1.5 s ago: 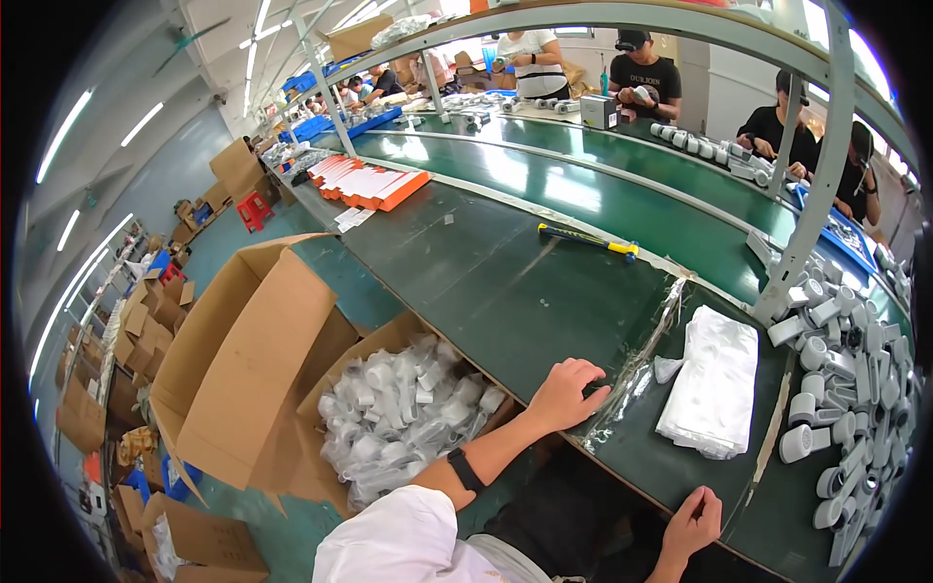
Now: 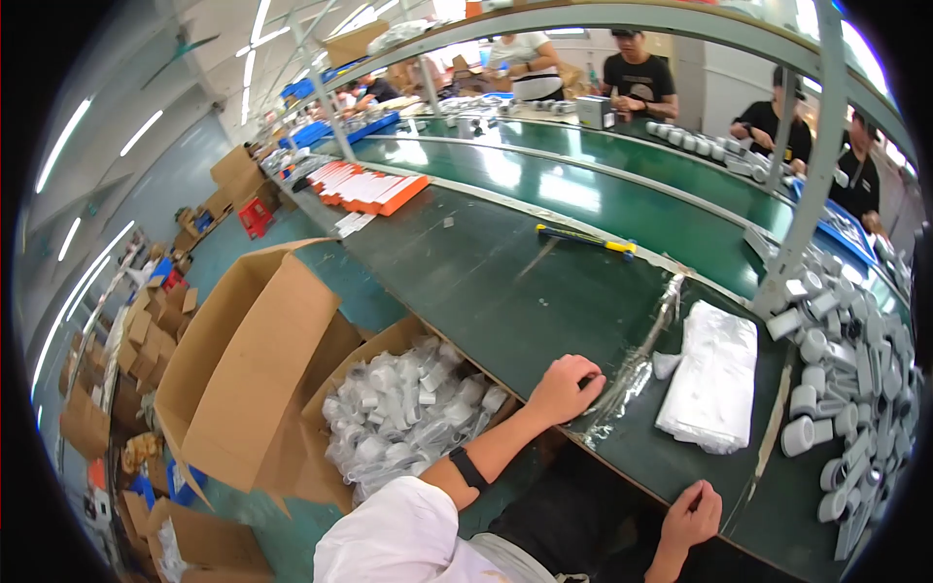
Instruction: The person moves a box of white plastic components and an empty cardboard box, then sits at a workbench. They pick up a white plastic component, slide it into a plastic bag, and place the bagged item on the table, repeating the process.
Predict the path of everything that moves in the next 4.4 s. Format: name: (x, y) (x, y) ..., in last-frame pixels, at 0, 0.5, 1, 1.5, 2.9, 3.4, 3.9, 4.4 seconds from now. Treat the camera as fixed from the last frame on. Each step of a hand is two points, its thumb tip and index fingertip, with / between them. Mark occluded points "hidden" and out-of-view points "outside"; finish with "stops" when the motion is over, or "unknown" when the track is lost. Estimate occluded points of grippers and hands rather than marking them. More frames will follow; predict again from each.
left hand: (600, 380)/(596, 374) (584, 366)/(581, 365) (583, 364)/(580, 363) (586, 366)/(583, 364) (572, 382)/(570, 379) (474, 465)/(464, 462) outside outside
right hand: (702, 482)/(703, 483) (690, 475)/(693, 478) (688, 475)/(691, 479) (691, 474)/(692, 479) (673, 500)/(676, 498) (666, 505)/(667, 504) (665, 493)/(669, 488) (668, 487)/(670, 480)

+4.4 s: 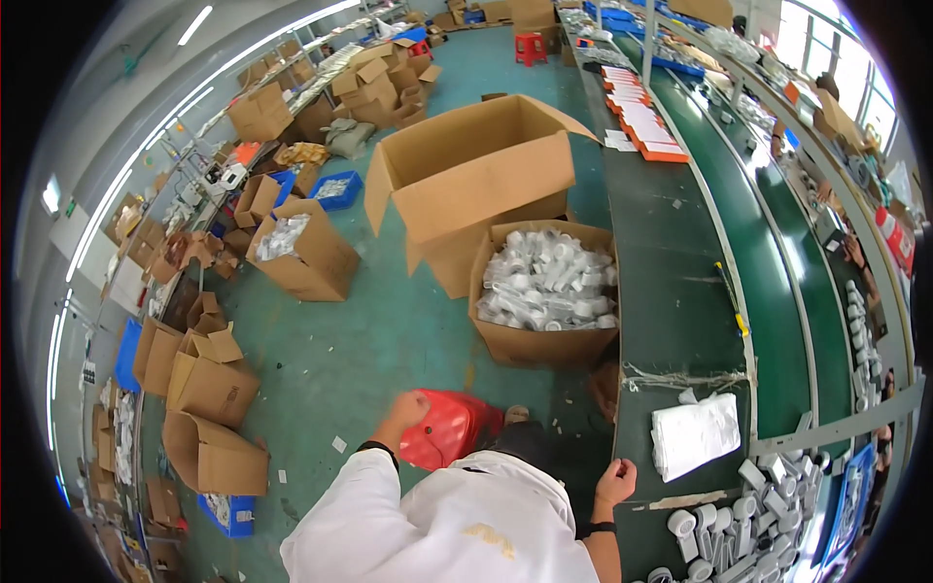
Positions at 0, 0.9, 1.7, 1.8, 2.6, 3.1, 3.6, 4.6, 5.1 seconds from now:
cardboard box of bagged white components: (547, 289) (547, 289) (547, 289) (547, 289) (547, 289) (551, 296) (544, 283) (523, 297) (489, 301)
left hand: (428, 402)/(424, 401) (437, 329)/(435, 332) (413, 313)/(413, 318) (422, 296)/(422, 300) (482, 277)/(477, 286) (488, 288)/(482, 293) (477, 283)/(474, 290) (460, 294)/(455, 300) (428, 299)/(423, 308)
right hand: (618, 459)/(622, 459) (609, 409)/(606, 415) (554, 359)/(554, 366) (545, 360)/(543, 370) (485, 349)/(481, 362) (505, 369)/(500, 381) (495, 347)/(489, 362) (468, 355)/(464, 369) (442, 366)/(441, 378)

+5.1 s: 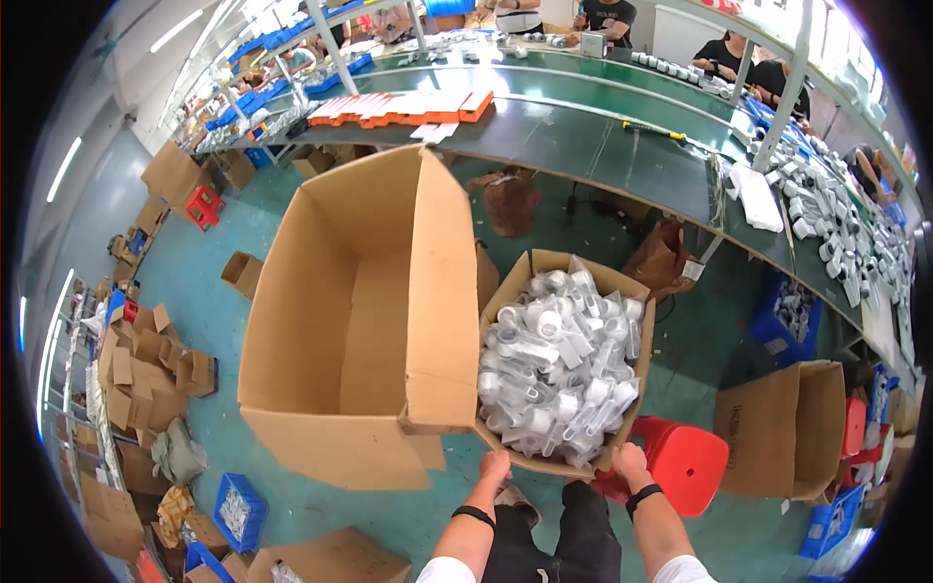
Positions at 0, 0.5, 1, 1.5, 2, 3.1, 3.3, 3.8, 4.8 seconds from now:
cardboard box of bagged white components: (561, 364) (558, 398) (541, 425) (554, 459) (533, 513) outside outside outside outside
left hand: (501, 452)/(509, 464) (506, 494)/(507, 497) (501, 506)/(507, 507) (484, 534)/(490, 534) (467, 582)/(471, 581) outside outside outside outside
right hand: (613, 447)/(620, 453) (610, 478)/(622, 482) (607, 486)/(619, 490) (591, 534)/(598, 539) outside outside outside outside outside

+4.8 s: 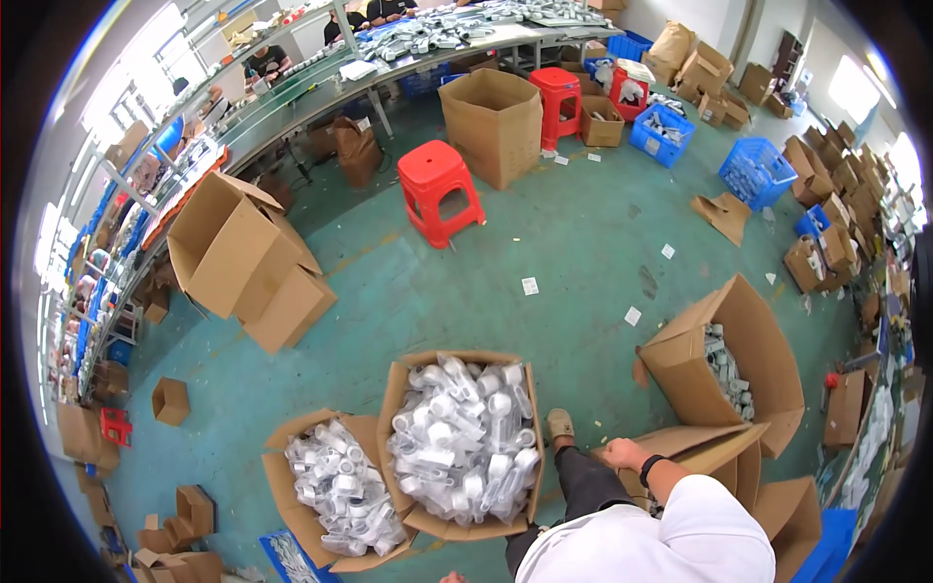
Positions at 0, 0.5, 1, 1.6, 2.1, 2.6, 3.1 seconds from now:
left hand: (456, 567)/(455, 570) (464, 521)/(470, 525) (494, 530)/(497, 536) (511, 315)/(506, 323) (445, 329)/(449, 336) (419, 341)/(423, 349) (419, 305)/(420, 311)
right hand: (603, 450)/(608, 452) (632, 409)/(634, 414) (654, 409)/(657, 415) (659, 303)/(659, 310) (583, 236)/(588, 241) (585, 260)/(590, 267) (610, 279)/(609, 287)

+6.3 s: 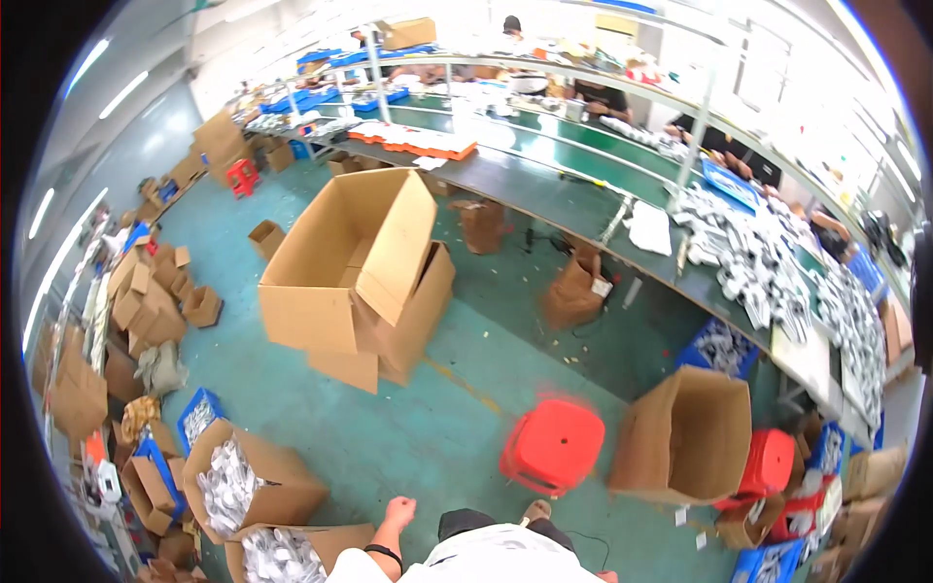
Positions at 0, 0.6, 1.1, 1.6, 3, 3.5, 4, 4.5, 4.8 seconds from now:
large empty cardboard box: (350, 255) (350, 255) (367, 242) (365, 239) (503, 316) (492, 311) (483, 322) (466, 322) (466, 322)
left hand: (416, 502)/(415, 507) (320, 318)/(318, 336) (338, 300)/(336, 313) (332, 312)/(329, 313) (439, 344)/(434, 337) (455, 366)/(437, 361) (446, 385)/(439, 384) (427, 359)/(425, 367) (410, 354)/(407, 362)
right hand: (603, 561)/(613, 559) (562, 423)/(567, 421) (557, 481)/(559, 486) (536, 481)/(538, 481) (562, 376)/(566, 388) (567, 497)/(576, 505) (548, 503)/(557, 510) (540, 489)/(550, 498) (537, 470)/(545, 479)

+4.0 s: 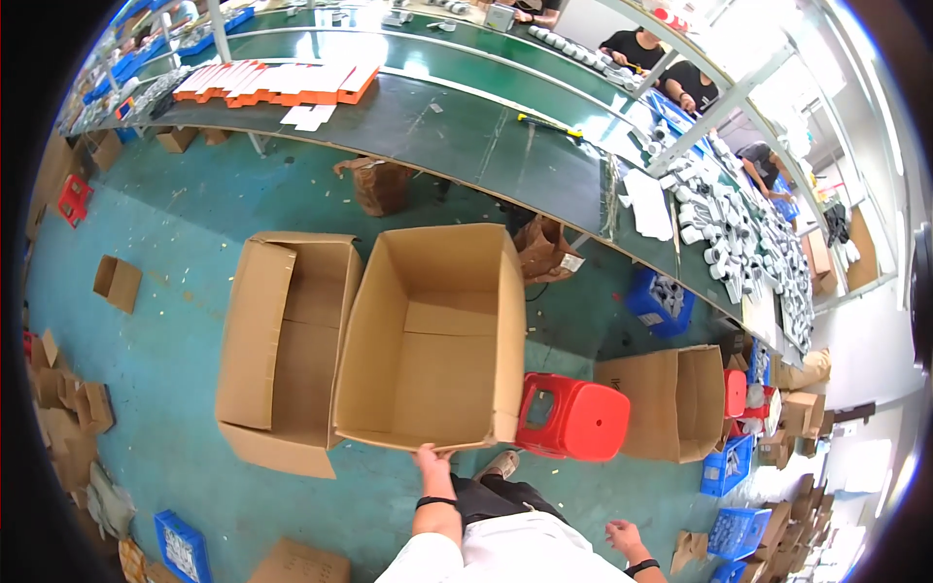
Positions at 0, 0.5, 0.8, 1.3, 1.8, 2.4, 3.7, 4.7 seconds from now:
large empty cardboard box: (433, 338) (406, 338) stops
left hand: (432, 442)/(416, 435) (391, 415)/(386, 417) (370, 421)/(364, 423) (383, 456)/(390, 465) (424, 405)/(418, 400) (490, 425)/(489, 430) (499, 362)/(499, 374) (580, 269)/(580, 276)
right hand: (606, 527)/(609, 524) (598, 523)/(603, 520) (587, 508)/(590, 505) (596, 433)/(597, 429) (627, 366)/(627, 365) (667, 278)/(670, 278) (660, 285)/(669, 283) (732, 309)/(742, 300)

